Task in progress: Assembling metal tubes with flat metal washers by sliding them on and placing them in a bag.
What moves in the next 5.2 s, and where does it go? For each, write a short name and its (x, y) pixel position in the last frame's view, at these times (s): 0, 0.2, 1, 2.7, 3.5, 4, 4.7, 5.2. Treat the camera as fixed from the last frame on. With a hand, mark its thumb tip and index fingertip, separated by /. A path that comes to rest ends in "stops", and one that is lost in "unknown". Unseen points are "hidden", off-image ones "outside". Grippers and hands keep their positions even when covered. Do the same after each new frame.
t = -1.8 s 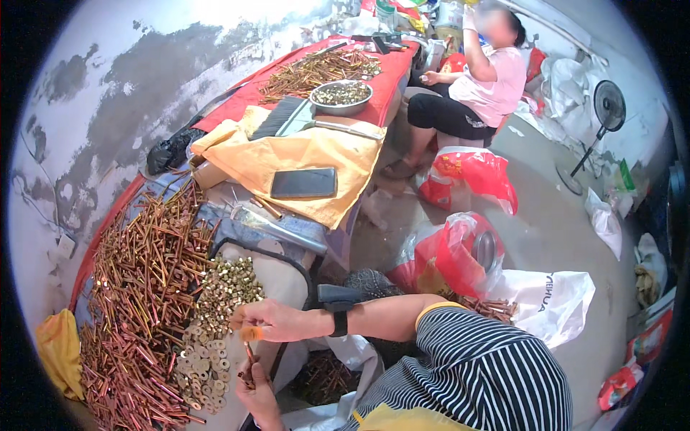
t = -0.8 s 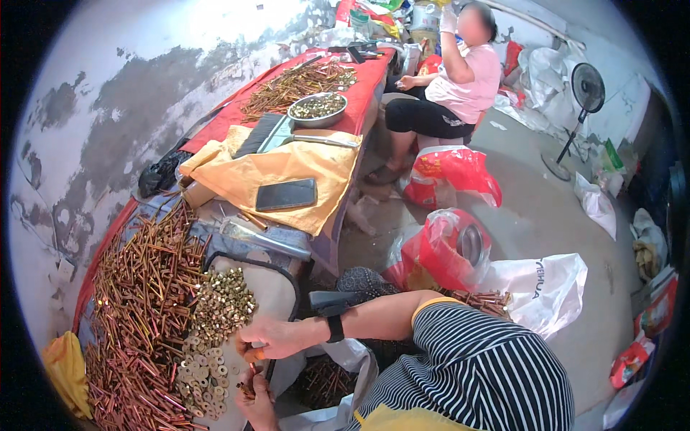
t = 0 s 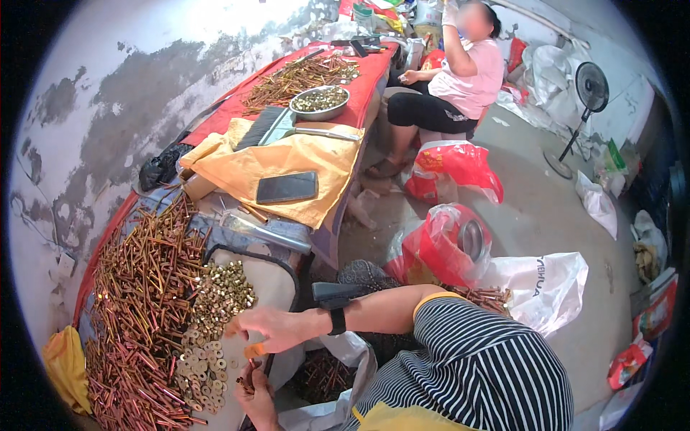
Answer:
bunch of copper-colored metal tubes: (247, 378) (253, 381) (278, 374) (199, 387) (215, 380) (225, 369) (213, 380) (218, 379)
left hand: (254, 368)/(256, 364) (259, 369)/(260, 365) (282, 373)/(284, 364) (195, 387)/(190, 375) (205, 376)/(207, 371) (227, 361)/(228, 356) (205, 377)/(205, 360) (209, 373)/(210, 358)
right hand: (243, 347)/(243, 338) (253, 351)/(251, 344) (248, 329)/(244, 323) (246, 353)/(244, 353) (237, 349)/(228, 348) (236, 371)/(205, 332) (251, 319)/(242, 321) (247, 341)/(241, 340)

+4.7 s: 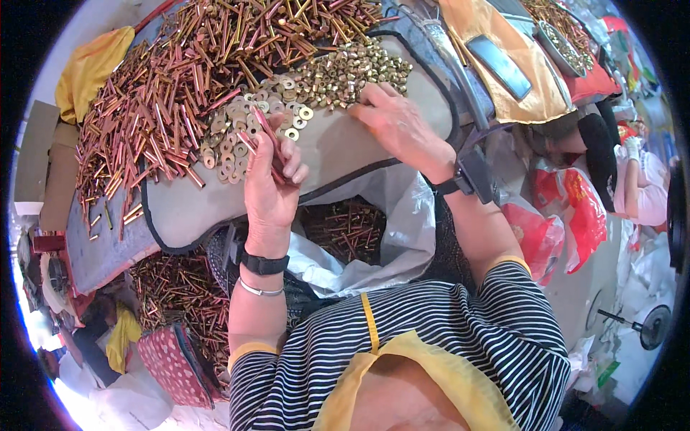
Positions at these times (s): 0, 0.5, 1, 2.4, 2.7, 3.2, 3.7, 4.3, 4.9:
bunch of copper-colored metal tubes: (267, 147) (272, 150) (285, 148) (326, 164) (328, 164) (325, 162) (322, 161) (318, 161) (339, 170)
small brass nut: hidden hidden (345, 100) (355, 144) (356, 147) (356, 140) (357, 138) (347, 140) hidden
left hand: (262, 136)/(279, 119) (270, 135)/(286, 121) (291, 139)/(307, 132) (339, 165)/(344, 156) (341, 168)/(346, 156) (339, 165)/(342, 153) (335, 164)/(339, 154) (332, 165)/(336, 157) (340, 173)/(339, 156)
right hand: (373, 124)/(362, 116) (346, 139)/(340, 132) (355, 108)/(352, 95) (357, 139)/(361, 138) (356, 143)/(363, 136) (359, 136)/(365, 128) (359, 137)/(361, 133) (353, 134)/(355, 126) (360, 151)/(364, 149)

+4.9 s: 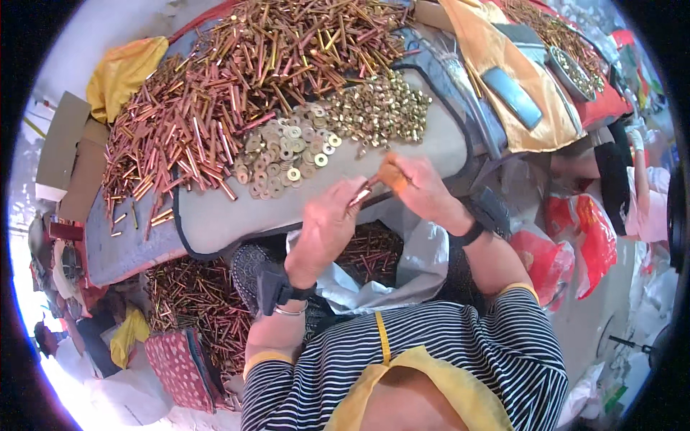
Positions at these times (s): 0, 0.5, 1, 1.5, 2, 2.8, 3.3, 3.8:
bunch of copper-colored metal tubes: (363, 192) (283, 169) (294, 164) (292, 156) (297, 160) (253, 165) (278, 154) (305, 155)
brass-colored bolt: hidden hidden hidden (333, 63) (376, 119) (362, 146) (354, 161) (356, 155)
flat metal washer: hidden hidden hidden hidden hidden (331, 175) (343, 164) (343, 156)
left hand: (365, 195)/(364, 179) (285, 152)/(302, 157) (298, 155)/(315, 155) (294, 152)/(313, 148) (294, 154)/(308, 143) (246, 164)/(253, 154) (270, 155)/(273, 150) (298, 154)/(305, 152)
right hand: (384, 175)/(387, 174) (320, 94)/(316, 68) (286, 81)/(274, 73) (342, 93)/(338, 85) (376, 131)/(369, 122) (346, 176)/(346, 172) (369, 166)/(351, 152) (364, 162)/(356, 151)

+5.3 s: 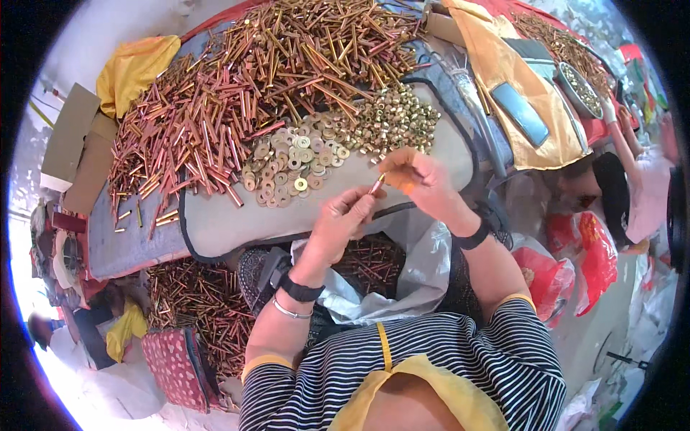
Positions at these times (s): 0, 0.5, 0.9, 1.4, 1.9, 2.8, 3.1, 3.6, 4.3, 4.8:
bunch of copper-colored metal tubes: (373, 190) (360, 192) (369, 191) (375, 189) (381, 194) (359, 196) (369, 195) hidden hidden hidden
small brass nut: (384, 175) (379, 176) (392, 173) (402, 170) (406, 176) (381, 185) (386, 184) hidden hidden hidden
left hand: (370, 196)/(379, 195) (358, 200)/(363, 185) (371, 200)/(374, 184) (375, 199)/(378, 187) (377, 202)/(381, 192) (367, 206)/(373, 195) (369, 205)/(375, 196) (221, 186)/(214, 169) (156, 214)/(149, 211) (155, 210)/(151, 214)
right hand: (390, 178)/(386, 169) (383, 173)/(384, 174) (397, 167)/(395, 168) (405, 167)/(403, 163) (402, 173)/(401, 170) (384, 189)/(386, 177) (408, 167)/(399, 171) (405, 155)/(400, 156) stops

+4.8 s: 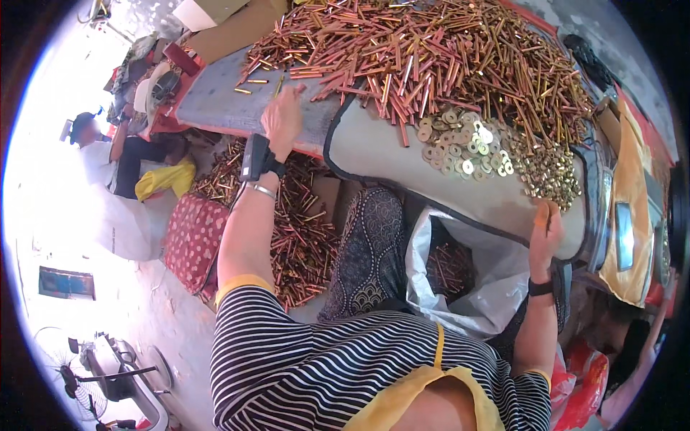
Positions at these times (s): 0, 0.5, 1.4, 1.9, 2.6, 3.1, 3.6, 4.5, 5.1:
bunch of copper-colored metal tubes: (286, 95) (273, 88) (523, 221) (514, 222) (487, 183) (461, 150) (445, 126) (456, 142) (469, 153)
brass-colored bolt: hidden hidden hidden hidden hidden (529, 120) (533, 168) (527, 199) (514, 193)
left hand: (297, 95)/(289, 96) (271, 85)/(264, 93) (536, 216)/(537, 223) (522, 226)/(519, 233) (497, 167)/(507, 167) (463, 139)/(476, 143) (451, 120)/(457, 116) (463, 128)/(465, 125) (477, 139)/(483, 133)
right hand: (542, 206)/(538, 203) (540, 204)/(538, 199) (554, 212)/(548, 197) (543, 211)/(541, 202) (501, 206)/(507, 197) (530, 125)/(533, 122) (529, 177)/(536, 164) (530, 212)/(531, 201) (529, 207)/(523, 196)

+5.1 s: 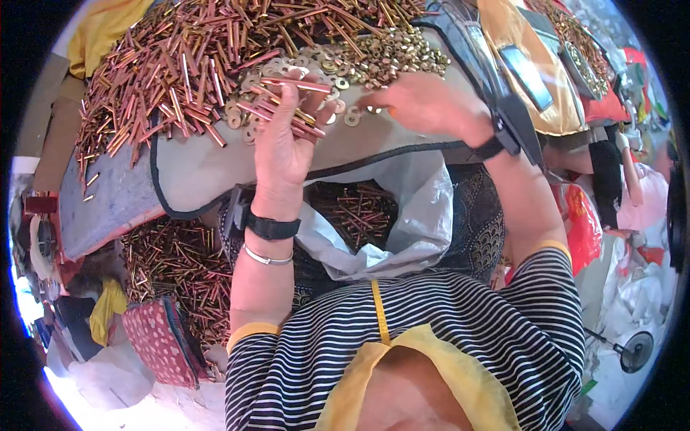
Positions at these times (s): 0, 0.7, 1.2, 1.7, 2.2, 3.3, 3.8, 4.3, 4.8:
bunch of copper-colored metal tubes: (285, 107) (313, 115) (313, 113) (327, 119) (343, 125) (379, 144) (367, 140) (359, 142) (360, 140)
flat metal washer: (355, 111) (373, 108) hidden hidden hidden hidden hidden hidden hidden
small brass nut: hidden hidden (386, 95) (403, 77) (413, 88) (401, 118) (399, 120) (393, 124) (398, 117)
left hand: (283, 87)/(290, 75) (330, 98)/(332, 95) (310, 96)/(325, 79) (341, 106)/(353, 103) (363, 123)/(374, 120) (379, 146)/(383, 130) (377, 147)/(377, 135) (372, 147)/(372, 139) (373, 148)/(373, 142)
right hand: (395, 111)/(382, 104) (382, 114)/(379, 90) (400, 95)/(394, 84) (400, 87)/(398, 77) (421, 93)/(408, 83) (396, 112)/(402, 111) (400, 115)/(401, 111) (394, 118)/(397, 117) (404, 111)/(402, 104)

